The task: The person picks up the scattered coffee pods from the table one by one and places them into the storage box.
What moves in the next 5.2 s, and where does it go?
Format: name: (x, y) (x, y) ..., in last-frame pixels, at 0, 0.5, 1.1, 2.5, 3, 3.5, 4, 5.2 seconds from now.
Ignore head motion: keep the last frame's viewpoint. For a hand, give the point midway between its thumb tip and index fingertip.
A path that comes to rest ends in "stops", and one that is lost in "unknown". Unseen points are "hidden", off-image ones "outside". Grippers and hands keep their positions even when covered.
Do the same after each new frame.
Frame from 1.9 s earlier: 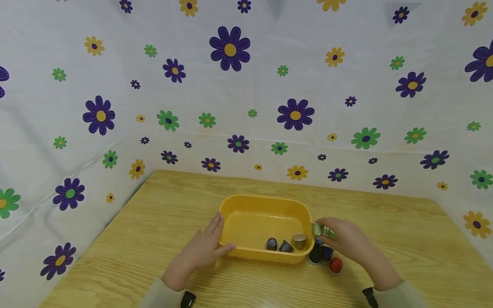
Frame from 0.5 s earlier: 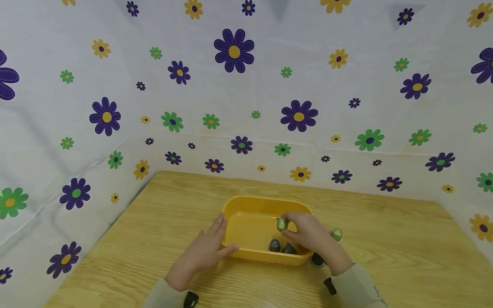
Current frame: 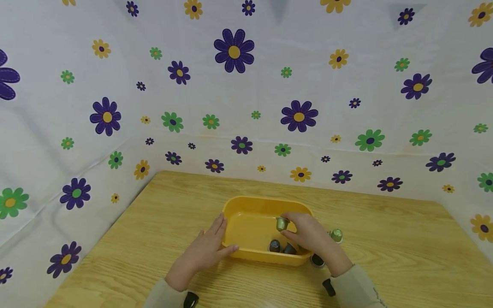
light green coffee pod: (282, 223) (281, 223) (280, 223) (280, 224) (280, 234) stops
right hand: (271, 222) (270, 222) (269, 222) (269, 223) (269, 222) (273, 223) (283, 229) (313, 246)

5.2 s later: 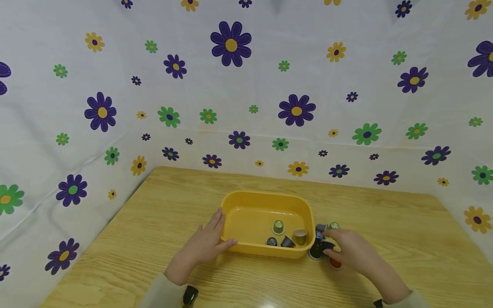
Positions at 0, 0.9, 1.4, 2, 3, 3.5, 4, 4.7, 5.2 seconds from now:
red coffee pod: (335, 263) (336, 258) (336, 259) (336, 259) (332, 248) (324, 231) (315, 224) (303, 208) (299, 204)
right hand: (311, 239) (317, 252) (320, 255) (320, 257) (316, 246) (308, 229) (299, 221) (289, 205) (284, 202)

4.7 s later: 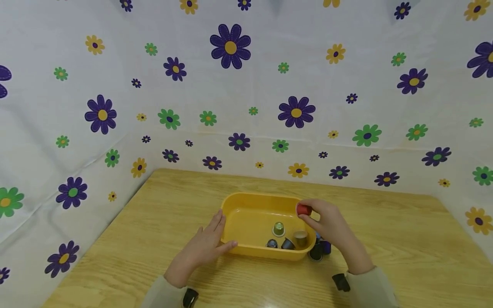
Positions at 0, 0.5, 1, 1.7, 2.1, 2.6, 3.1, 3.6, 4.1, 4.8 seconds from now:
red coffee pod: (303, 210) (299, 207) (299, 209) (301, 208) (292, 216) stops
right hand: (289, 207) (284, 204) (283, 206) (285, 206) (286, 205) (286, 205) (292, 209) (308, 214) (313, 218) (318, 225)

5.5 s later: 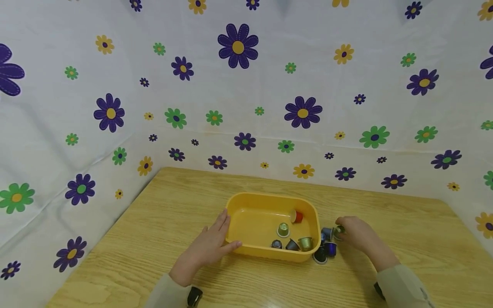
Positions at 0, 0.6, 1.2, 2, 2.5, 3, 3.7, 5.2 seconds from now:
light green coffee pod: (338, 231) (339, 231) (343, 227) (340, 220) (323, 217) (297, 217) (275, 221) (266, 229)
right hand: (324, 227) (324, 227) (327, 223) (324, 216) (308, 214) (284, 215) (263, 218) (255, 226)

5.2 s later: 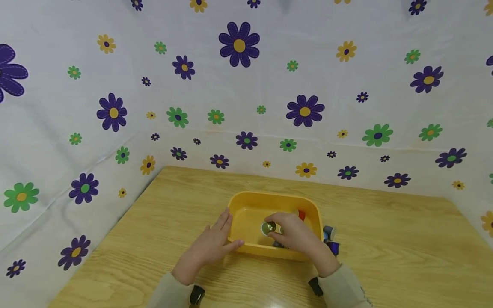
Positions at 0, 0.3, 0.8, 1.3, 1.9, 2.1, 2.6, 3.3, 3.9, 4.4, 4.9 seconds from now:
light green coffee pod: (268, 228) (268, 228) (261, 241) stops
right hand: (257, 224) (256, 225) (256, 224) (255, 225) (273, 225) (281, 227) (303, 231) (313, 235) (316, 238) (317, 241) (316, 244)

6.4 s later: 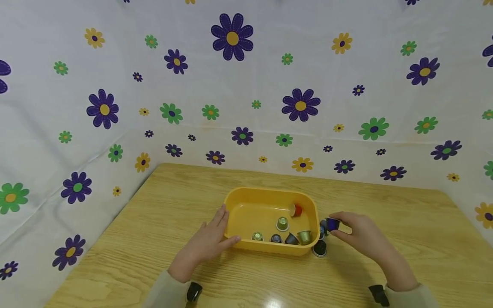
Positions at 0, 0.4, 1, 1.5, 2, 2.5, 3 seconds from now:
dark indigo coffee pod: (332, 224) (320, 217) (306, 209) (307, 207) (306, 207) (297, 218) (297, 218)
right hand: (316, 221) (305, 215) (292, 208) (293, 205) (293, 205) (296, 205) (307, 207)

